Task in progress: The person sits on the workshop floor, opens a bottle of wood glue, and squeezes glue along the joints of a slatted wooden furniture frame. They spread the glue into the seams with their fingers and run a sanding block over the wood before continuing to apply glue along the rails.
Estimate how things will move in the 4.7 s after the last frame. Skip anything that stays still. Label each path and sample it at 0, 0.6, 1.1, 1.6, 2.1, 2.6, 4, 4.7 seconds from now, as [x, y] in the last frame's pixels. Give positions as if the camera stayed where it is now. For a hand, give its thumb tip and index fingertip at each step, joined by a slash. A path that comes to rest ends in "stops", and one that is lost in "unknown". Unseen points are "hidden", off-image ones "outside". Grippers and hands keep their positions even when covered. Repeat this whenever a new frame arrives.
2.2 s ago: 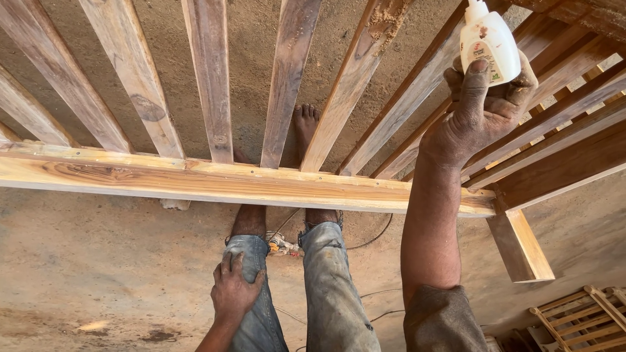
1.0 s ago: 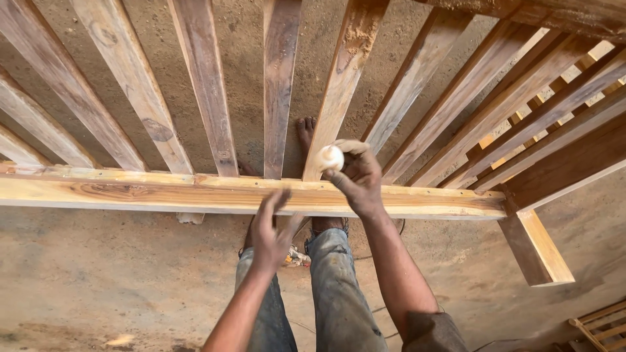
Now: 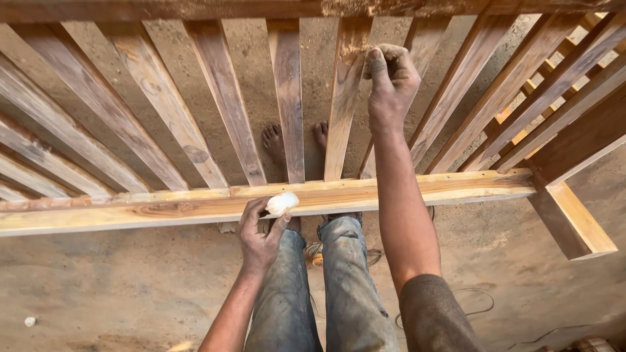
small white glue bottle: [282, 203] [274, 195] [270, 196] [282, 197] [285, 196] [282, 188] [285, 181] [276, 182]
left hand: [288, 215]/[272, 200] [279, 208]/[265, 193] [277, 208]/[264, 195] [288, 209]/[275, 196] [291, 208]/[276, 195] [288, 202]/[271, 184] [291, 195]/[272, 177] [283, 195]/[266, 180]
right hand: [372, 50]/[372, 55] [389, 28]/[379, 39] [451, 91]/[384, 56] [390, 119]/[381, 94] [374, 101]/[375, 94] [362, 36]/[365, 44] [382, 27]/[382, 32] [365, 17]/[364, 30]

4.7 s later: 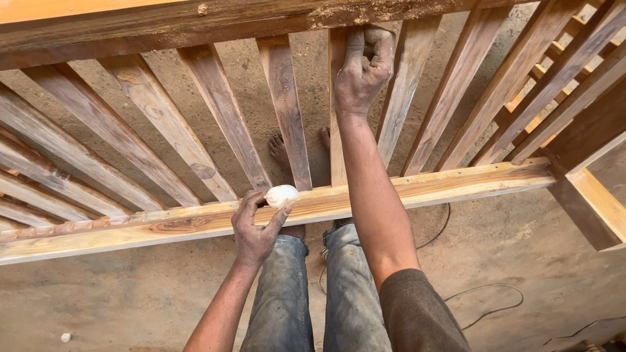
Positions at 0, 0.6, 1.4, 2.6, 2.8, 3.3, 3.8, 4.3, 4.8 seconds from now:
small white glue bottle: [282, 197] [279, 197] [283, 196] [309, 172] [307, 168] [288, 200] [271, 205] [281, 203] [274, 205]
left hand: [289, 209]/[271, 196] [285, 209]/[269, 196] [290, 208]/[273, 195] [313, 190]/[296, 169] [313, 186]/[295, 166] [296, 212]/[278, 200] [278, 214]/[264, 205] [287, 213]/[272, 202] [280, 216]/[266, 205]
right hand: [355, 31]/[355, 42] [375, 26]/[381, 25] [381, 30]/[382, 16] [344, 137]/[347, 124] [331, 131]/[353, 102] [281, 42]/[324, 26] [321, 36]/[320, 44] [304, 34]/[318, 4] [281, 62]/[316, 20]

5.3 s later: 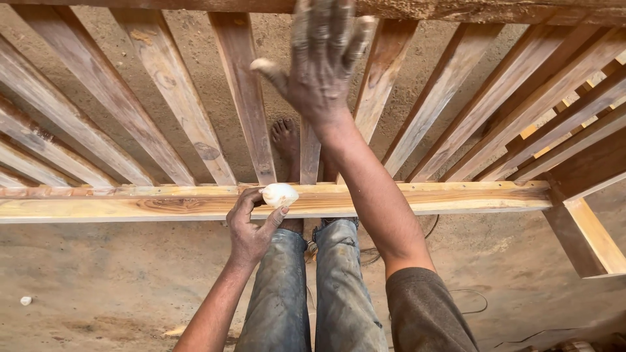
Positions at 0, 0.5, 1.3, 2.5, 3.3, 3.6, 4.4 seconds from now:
small white glue bottle: [280, 195] [281, 194] [296, 187] [258, 203] [383, 137] [424, 79] [422, 50]
left hand: [286, 208]/[271, 195] [288, 206]/[273, 195] [302, 202]/[286, 187] [268, 214]/[250, 195] [355, 175]/[340, 139] [315, 269]/[290, 236] [316, 278]/[293, 244]
right hand: [265, 57]/[325, 6] [350, 44]/outside [351, 71]/[438, 35] [366, 55]/[430, 10] [380, 150]/[388, 128] [407, 87]/[435, 67] [405, 60]/[435, 40]

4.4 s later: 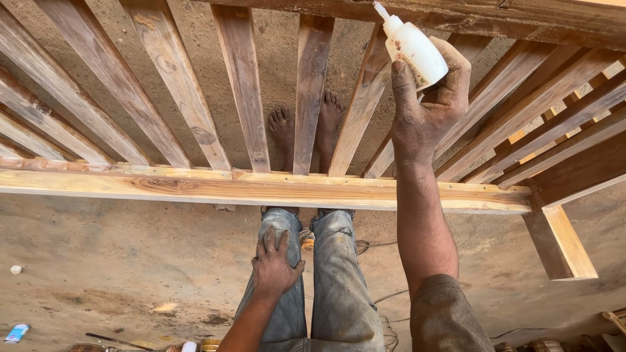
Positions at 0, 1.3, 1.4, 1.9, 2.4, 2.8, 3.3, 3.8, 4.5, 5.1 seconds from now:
small white glue bottle: [416, 54] [441, 60] [440, 60] [449, 62] [462, 65] [481, 70] [494, 75] [501, 71] [505, 75] [531, 84]
right hand: [399, 62]/[429, 45] [424, 65]/[452, 52] [425, 66]/[452, 54] [436, 66]/[461, 54] [450, 70]/[473, 59] [473, 73]/[491, 64] [486, 77]/[500, 70] [495, 76]/[503, 72] [501, 79]/[512, 76] [531, 91]/[536, 88]

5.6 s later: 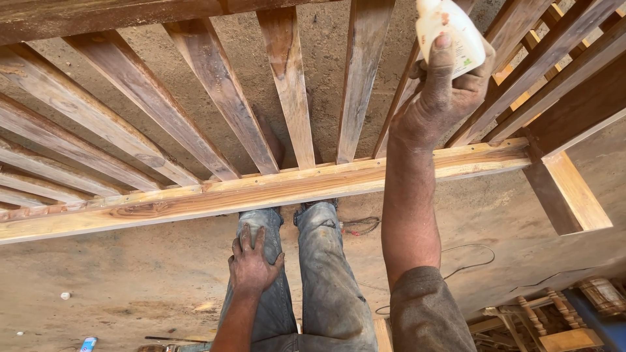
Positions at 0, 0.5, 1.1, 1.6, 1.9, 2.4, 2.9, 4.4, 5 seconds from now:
small white glue bottle: [450, 37] [480, 37] [500, 35] [488, 41] [458, 43] [470, 40] [447, 42] [430, 33] [452, 34]
right hand: [447, 43]/[461, 35] [476, 45]/[488, 34] [498, 42]/[507, 33] [483, 49]/[489, 43] [456, 50]/[467, 40] [467, 52]/[473, 43] [441, 49]/[451, 40] [425, 46]/[443, 29] [452, 48]/[453, 16]

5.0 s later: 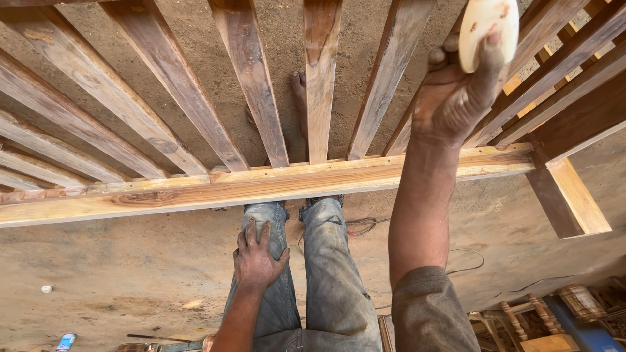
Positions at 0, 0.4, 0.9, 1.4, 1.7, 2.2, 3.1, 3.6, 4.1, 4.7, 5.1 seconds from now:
small white glue bottle: [488, 31] [314, 180] [268, 248] [265, 266] [271, 265] [252, 259] [270, 231] [278, 225] [279, 222] [280, 224] [275, 231]
left hand: [287, 253]/[266, 224] [298, 227]/[275, 195] [275, 252]/[255, 246] [272, 262]/[258, 264] [276, 262]/[266, 262] [254, 250]/[234, 244] [280, 236]/[264, 228] [287, 232]/[270, 223] [288, 229]/[272, 220] [291, 231]/[273, 222] [284, 237]/[268, 228]
right hand: [490, 44]/[488, 14] [314, 190]/[314, 168] [271, 242]/[246, 231] [199, 208]/[195, 205] [209, 202]/[205, 197] [310, 164]/[308, 153] [386, 8]/outside [387, 23]/outside [329, 27]/outside [312, 36]/outside [343, 12]/outside

